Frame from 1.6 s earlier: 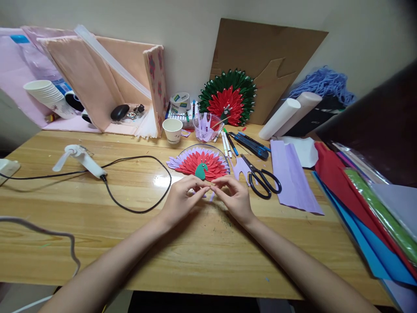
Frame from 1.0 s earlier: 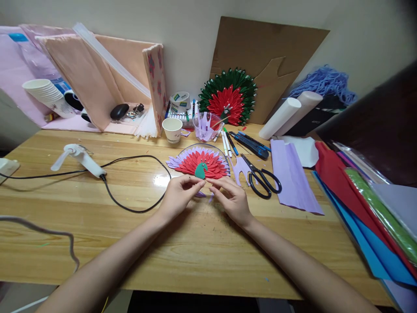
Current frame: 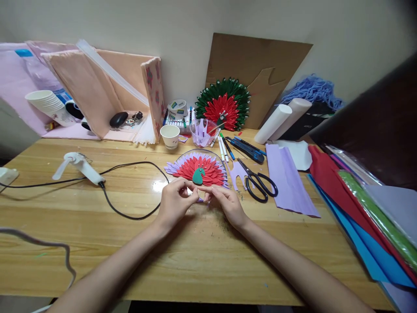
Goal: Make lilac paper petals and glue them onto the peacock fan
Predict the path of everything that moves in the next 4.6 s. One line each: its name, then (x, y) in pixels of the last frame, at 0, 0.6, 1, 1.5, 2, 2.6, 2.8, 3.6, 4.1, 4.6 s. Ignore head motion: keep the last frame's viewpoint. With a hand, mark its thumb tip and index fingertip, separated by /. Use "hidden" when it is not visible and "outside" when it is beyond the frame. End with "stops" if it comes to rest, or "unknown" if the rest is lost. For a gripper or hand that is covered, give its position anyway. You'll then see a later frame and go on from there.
left hand: (196, 190)/(196, 193) (196, 187)/(198, 187) (196, 190)/(197, 189) (182, 171)/(182, 173) (204, 115)/(203, 122) (205, 126)/(201, 129) (204, 127)/(202, 128) (192, 190)/(193, 194) (192, 202)/(193, 198) (194, 199)/(192, 199)
right hand: (212, 189)/(201, 197) (217, 184)/(203, 185) (213, 191)/(198, 188) (225, 179)/(214, 177) (229, 173)/(221, 175) (229, 173)/(221, 175) (229, 172)/(221, 175) (211, 205)/(211, 206) (208, 200)/(208, 200) (205, 202)/(204, 203)

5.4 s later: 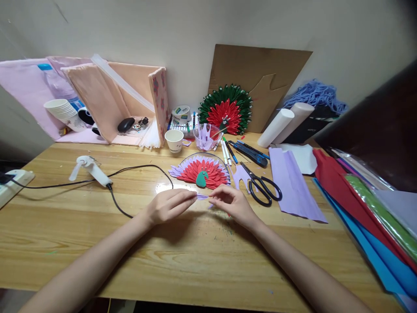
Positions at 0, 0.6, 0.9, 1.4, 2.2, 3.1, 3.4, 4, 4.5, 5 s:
small lilac paper petal: (202, 197) (204, 198) (204, 196) (203, 196) (203, 193) (62, 197) (63, 200) stops
white hot glue gun: (95, 170) (95, 170) (95, 170) (95, 170) (95, 170) (87, 173) (95, 189) (98, 194) stops
left hand: (188, 204)/(200, 200) (190, 207)/(202, 204) (193, 200)/(197, 194) (198, 194)/(197, 198) (192, 199)/(200, 196) (50, 201)/(47, 198) (52, 204)/(50, 200) stops
right hand: (211, 200)/(210, 198) (211, 200)/(210, 199) (214, 199)/(213, 199) (212, 201)/(210, 199) (214, 193)/(212, 195) (86, 182)/(88, 183) (93, 199)/(99, 200) (97, 204)/(102, 206) stops

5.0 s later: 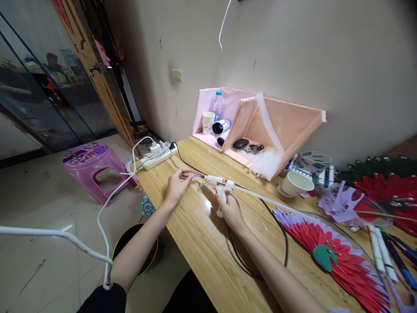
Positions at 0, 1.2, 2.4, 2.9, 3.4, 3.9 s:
red and lilac peacock fan: (330, 252) (330, 252) hidden hidden hidden (338, 307)
small lilac paper petal: (196, 176) (279, 202) (282, 196) (271, 185) (275, 188) (284, 202)
white hot glue gun: (220, 186) (217, 165) stops
left hand: (194, 175)/(191, 172) (277, 207)/(271, 198) (281, 199)/(274, 192) (272, 191)/(265, 183) (275, 193)/(268, 186) (286, 203)/(277, 198)
right hand: (217, 193)/(215, 196) (355, 245)/(348, 235) unknown

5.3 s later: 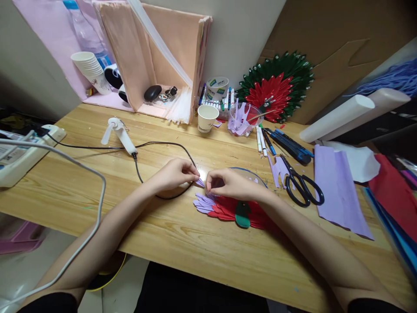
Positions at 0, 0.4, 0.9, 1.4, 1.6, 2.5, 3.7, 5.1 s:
red and lilac peacock fan: (236, 206) (236, 206) (236, 206) (236, 206) (236, 206) (236, 206) (236, 206) (245, 201)
small lilac paper petal: (200, 183) (203, 189) (206, 192) (206, 193) (206, 193) (207, 194) (205, 194) hidden
left hand: (199, 179)/(199, 178) (202, 185)/(202, 185) (204, 189)/(206, 189) (203, 187)/(206, 189) (205, 188)/(206, 191) (203, 193)/(206, 191) (201, 193)/(205, 191) (214, 226)/(222, 168)
right hand: (211, 193)/(209, 193) (210, 193)/(210, 191) (210, 192)/(211, 191) (210, 193)/(210, 191) (210, 192)/(210, 191) (216, 194)/(212, 192) (213, 198)/(213, 199) (264, 203)/(260, 184)

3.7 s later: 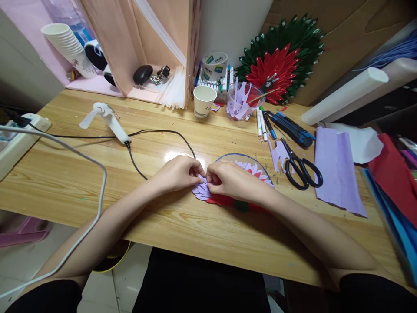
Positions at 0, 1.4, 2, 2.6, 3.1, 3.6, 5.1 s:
red and lilac peacock fan: (235, 198) (243, 186) (278, 148) (320, 121) stops
black scissors: (296, 163) (296, 163) (296, 163) (301, 158) (326, 157) (346, 161) (304, 167)
jagged lilac paper scrap: (279, 154) (279, 154) (279, 154) (286, 149) (295, 163) (324, 141) (305, 126)
left hand: (199, 180)/(203, 178) (213, 212)/(220, 153) (215, 159)/(221, 129) (293, 148)/(284, 144) (320, 162)/(317, 157) unknown
right hand: (212, 185)/(212, 185) (263, 187)/(259, 169) (276, 177)/(277, 143) (310, 165)/(316, 165) (322, 157)/(318, 157) (333, 153)/(335, 157) (359, 169)/(287, 168)

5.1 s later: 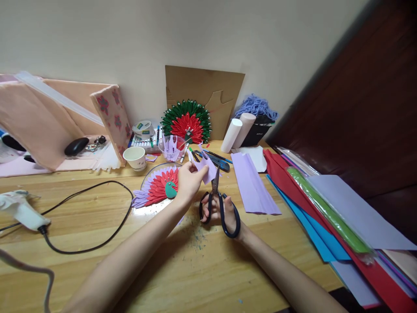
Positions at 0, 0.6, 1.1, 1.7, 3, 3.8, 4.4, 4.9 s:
jagged lilac paper scrap: (207, 167) (205, 167) (202, 162) (209, 164) (209, 164) (215, 167) stops
left hand: (210, 166)/(206, 165) (209, 165)/(205, 165) (212, 166)/(208, 167) (216, 169)/(207, 178) (209, 162)/(207, 167) (216, 167)/(212, 174) stops
right hand: (228, 195)/(204, 203) (222, 199)/(209, 206) (215, 199)/(209, 205) (224, 197)/(210, 205) (218, 202)/(209, 206) (228, 200)/(210, 205) stops

